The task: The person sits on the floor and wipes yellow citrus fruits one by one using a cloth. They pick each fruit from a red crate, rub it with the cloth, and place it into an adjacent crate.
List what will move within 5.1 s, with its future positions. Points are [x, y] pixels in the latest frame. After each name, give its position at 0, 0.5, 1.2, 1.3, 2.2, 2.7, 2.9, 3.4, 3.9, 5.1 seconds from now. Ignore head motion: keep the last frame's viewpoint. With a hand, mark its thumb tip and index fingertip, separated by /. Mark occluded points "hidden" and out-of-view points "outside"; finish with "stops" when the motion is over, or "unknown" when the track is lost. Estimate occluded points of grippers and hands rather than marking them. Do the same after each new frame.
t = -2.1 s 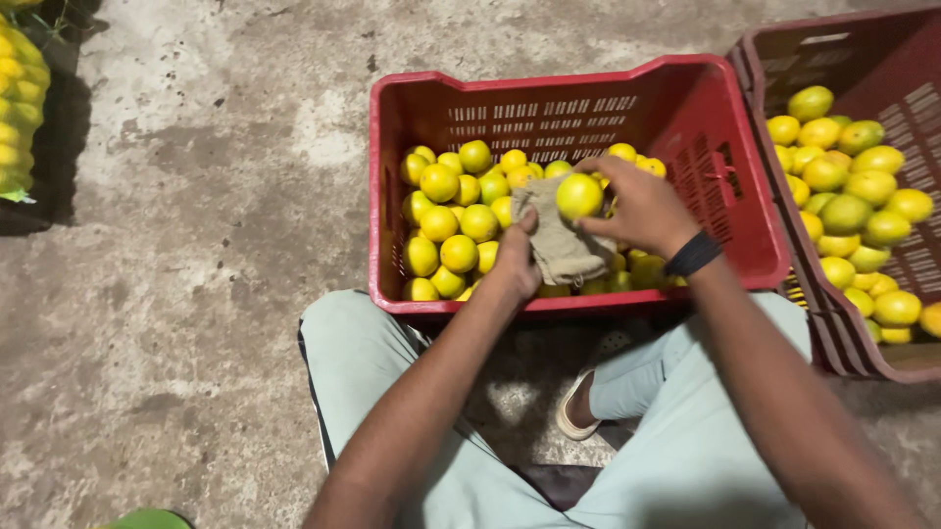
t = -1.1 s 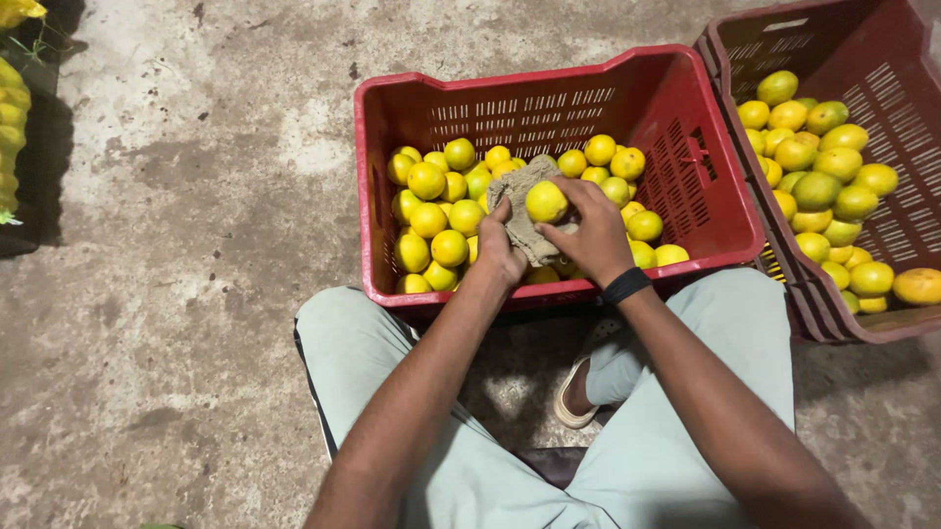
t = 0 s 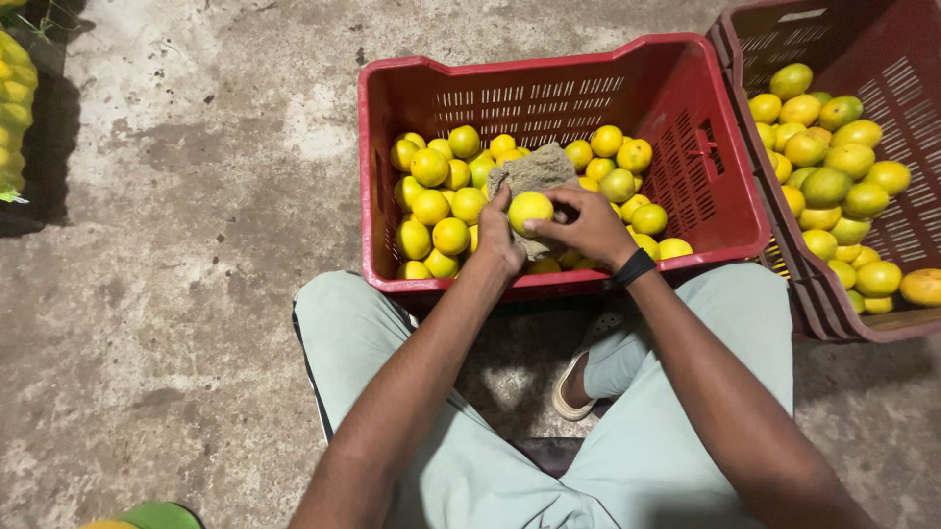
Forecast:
grey-beige cloth: [532, 179] [522, 178] [518, 191] [514, 192] [515, 195] [511, 197] [525, 177] [524, 172] [521, 175] [515, 177]
greenish-yellow citrus fruit: [531, 213] [527, 209] [545, 183] [538, 189] [539, 197] [534, 195] [523, 209] [529, 205] [532, 200] [518, 213]
left hand: [507, 182]/[542, 188] [496, 185]/[532, 186] [495, 180]/[526, 171] [495, 182]/[528, 176] [496, 183]/[524, 174] [496, 190]/[519, 181] [498, 182]/[529, 182] [496, 182]/[529, 181] [497, 185]/[527, 177] [487, 186]/[516, 179]
right hand: [529, 232]/[536, 202] [529, 232]/[525, 190] [546, 192]/[555, 158] [538, 212]/[544, 170] [527, 222]/[537, 174] [533, 215]/[544, 171] [528, 207]/[528, 199] [527, 206]/[533, 179] [531, 201]/[540, 169] [520, 233]/[519, 191]

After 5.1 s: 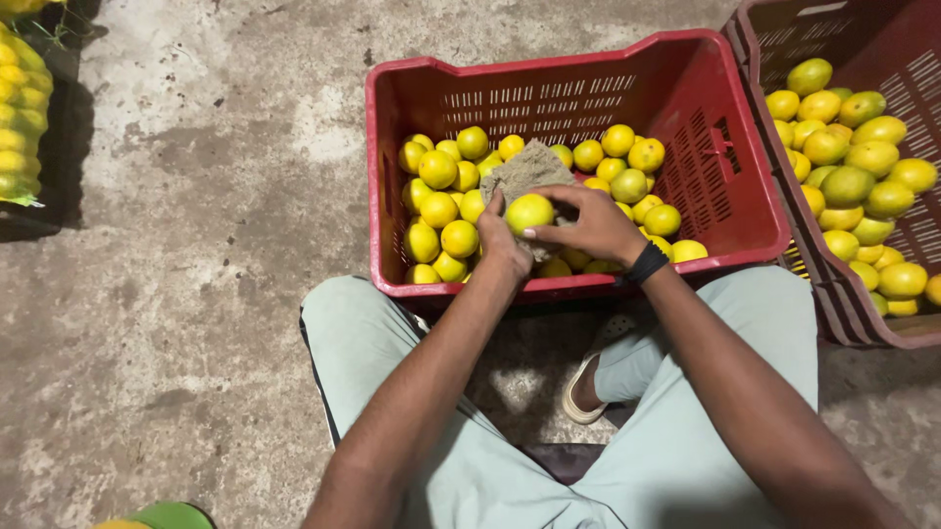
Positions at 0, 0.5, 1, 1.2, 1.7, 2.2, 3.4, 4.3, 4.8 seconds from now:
greenish-yellow citrus fruit: [529, 216] [542, 191] [552, 188] [538, 210] [533, 211] [540, 210] [544, 222] [541, 201] [541, 209]
left hand: [498, 188]/[527, 181] [503, 178]/[529, 170] [505, 183]/[532, 169] [502, 186]/[531, 182] [505, 184]/[537, 179] [511, 185]/[547, 186] [511, 183]/[541, 179] [498, 185]/[525, 174] [504, 189]/[535, 181]
right hand: [532, 237]/[531, 194] [529, 217]/[544, 163] [539, 217]/[546, 161] [534, 233]/[533, 190] [535, 238]/[529, 185] [543, 238]/[537, 187] [553, 246]/[542, 187] [534, 226]/[543, 176] [531, 227]/[533, 187]

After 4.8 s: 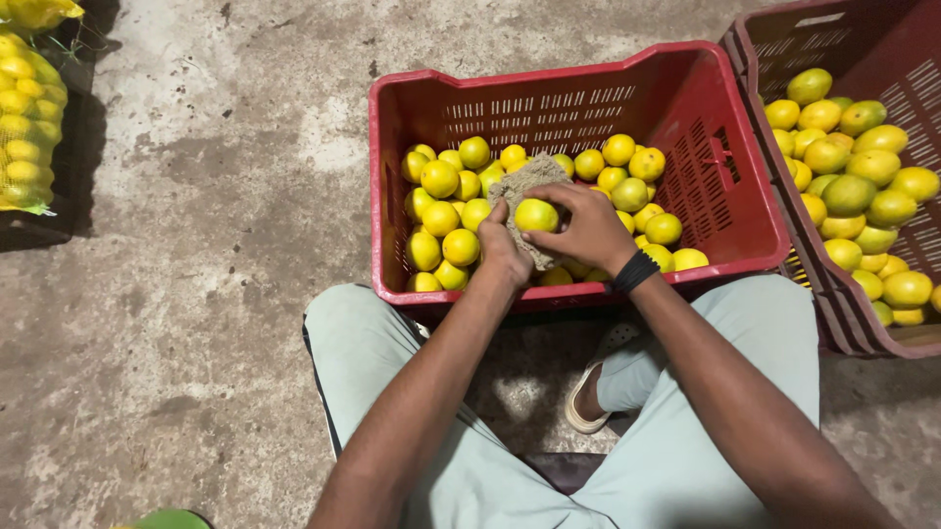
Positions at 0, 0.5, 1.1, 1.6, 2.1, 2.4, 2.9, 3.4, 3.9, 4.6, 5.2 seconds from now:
greenish-yellow citrus fruit: [537, 217] [533, 216] [532, 222] [533, 221] [531, 225] [546, 200] [541, 203] [537, 204] [541, 202] [542, 204] [523, 217]
right hand: [528, 235]/[529, 196] [535, 236]/[537, 192] [532, 244]/[523, 198] [531, 239]/[528, 197] [521, 245]/[525, 203] [531, 223]/[546, 177] [533, 213]/[547, 175] [535, 219]/[548, 178] [542, 210]/[551, 170] [530, 230]/[538, 180] [526, 234]/[529, 191]

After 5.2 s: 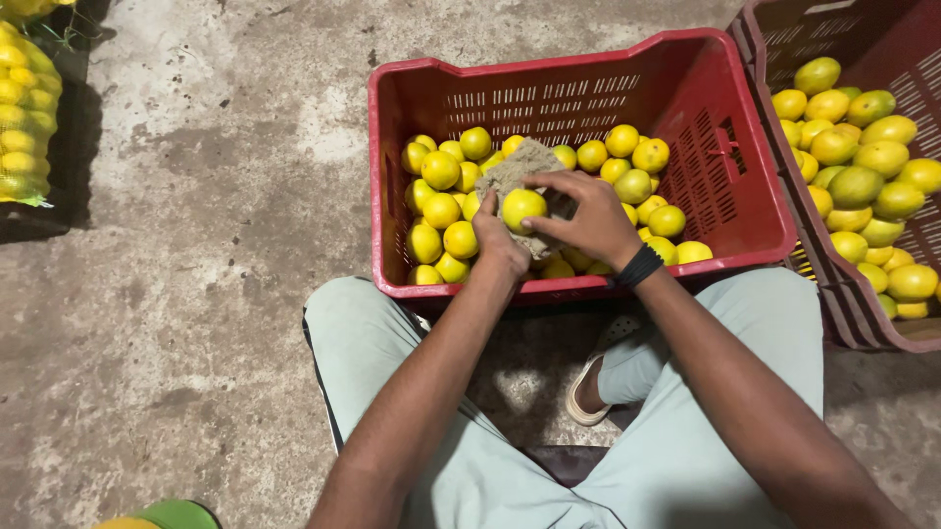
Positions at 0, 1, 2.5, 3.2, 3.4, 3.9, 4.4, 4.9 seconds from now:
grey-beige cloth: [518, 176] [515, 178] [523, 183] [528, 197] [533, 197] [530, 199] [523, 190] [526, 189]
greenish-yellow citrus fruit: [523, 210] [535, 187] [538, 204] [850, 110] [792, 74] stops
orange-yellow citrus fruit: hidden hidden hidden hidden hidden [585, 183] [547, 180] [550, 196]
right hand: [527, 227]/[529, 183] [537, 199]/[548, 158] [535, 232]/[535, 182] [635, 163]/[644, 134] [590, 250]/[579, 229] [580, 201]/[582, 162] [540, 204]/[548, 154] [540, 222]/[547, 175]

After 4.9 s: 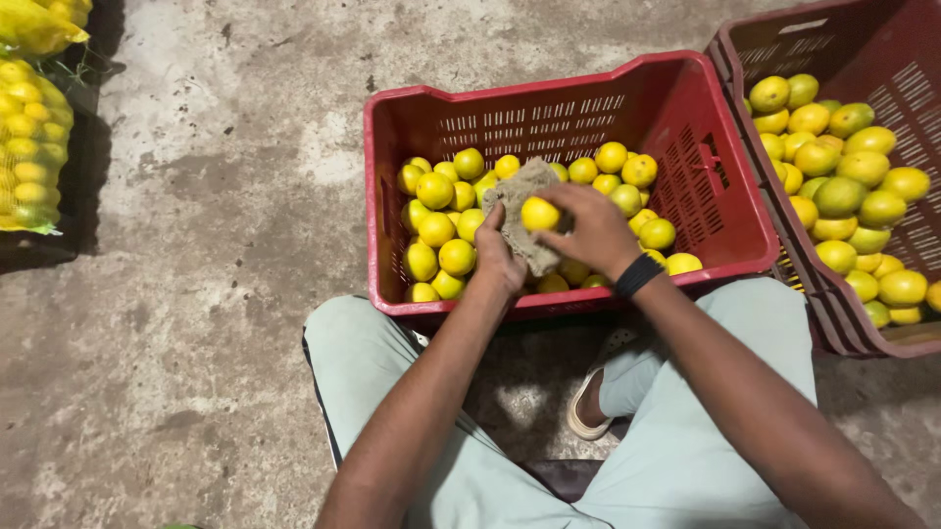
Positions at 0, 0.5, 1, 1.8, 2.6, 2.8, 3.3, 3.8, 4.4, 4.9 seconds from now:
orange-yellow citrus fruit: [540, 213] [536, 231] [521, 231] [548, 200] [535, 215] [528, 228] [538, 210] [532, 210] [530, 224] [540, 204]
right hand: [530, 238]/[535, 193] [532, 253]/[529, 208] [525, 253]/[525, 211] [534, 229]/[541, 180] [526, 246]/[528, 199] [523, 251]/[520, 204] [527, 234]/[531, 186] [526, 240]/[527, 188] [525, 246]/[519, 201] [527, 232]/[533, 183]

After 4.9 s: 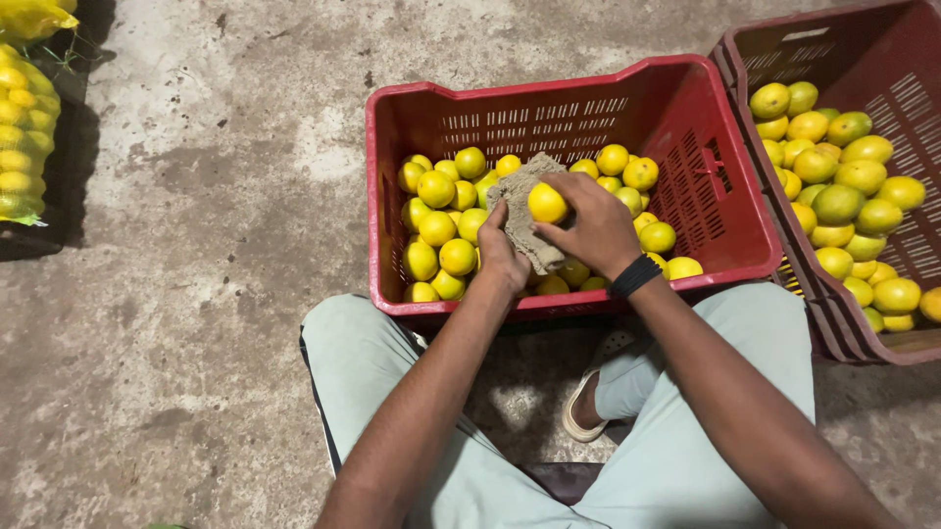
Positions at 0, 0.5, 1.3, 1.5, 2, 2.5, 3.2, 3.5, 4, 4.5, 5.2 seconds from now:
orange-yellow citrus fruit: [547, 203] [532, 213] [526, 222] [539, 214] [535, 218] [525, 235] [522, 230] [542, 208] [521, 229] [531, 215] [530, 224]
right hand: [534, 230]/[541, 181] [535, 243]/[528, 194] [526, 249]/[524, 200] [532, 238]/[535, 190] [535, 250]/[528, 199] [532, 255]/[519, 213] [524, 254]/[518, 206] [527, 236]/[531, 193] [527, 251]/[519, 205] [525, 240]/[525, 192] [530, 247]/[526, 200]

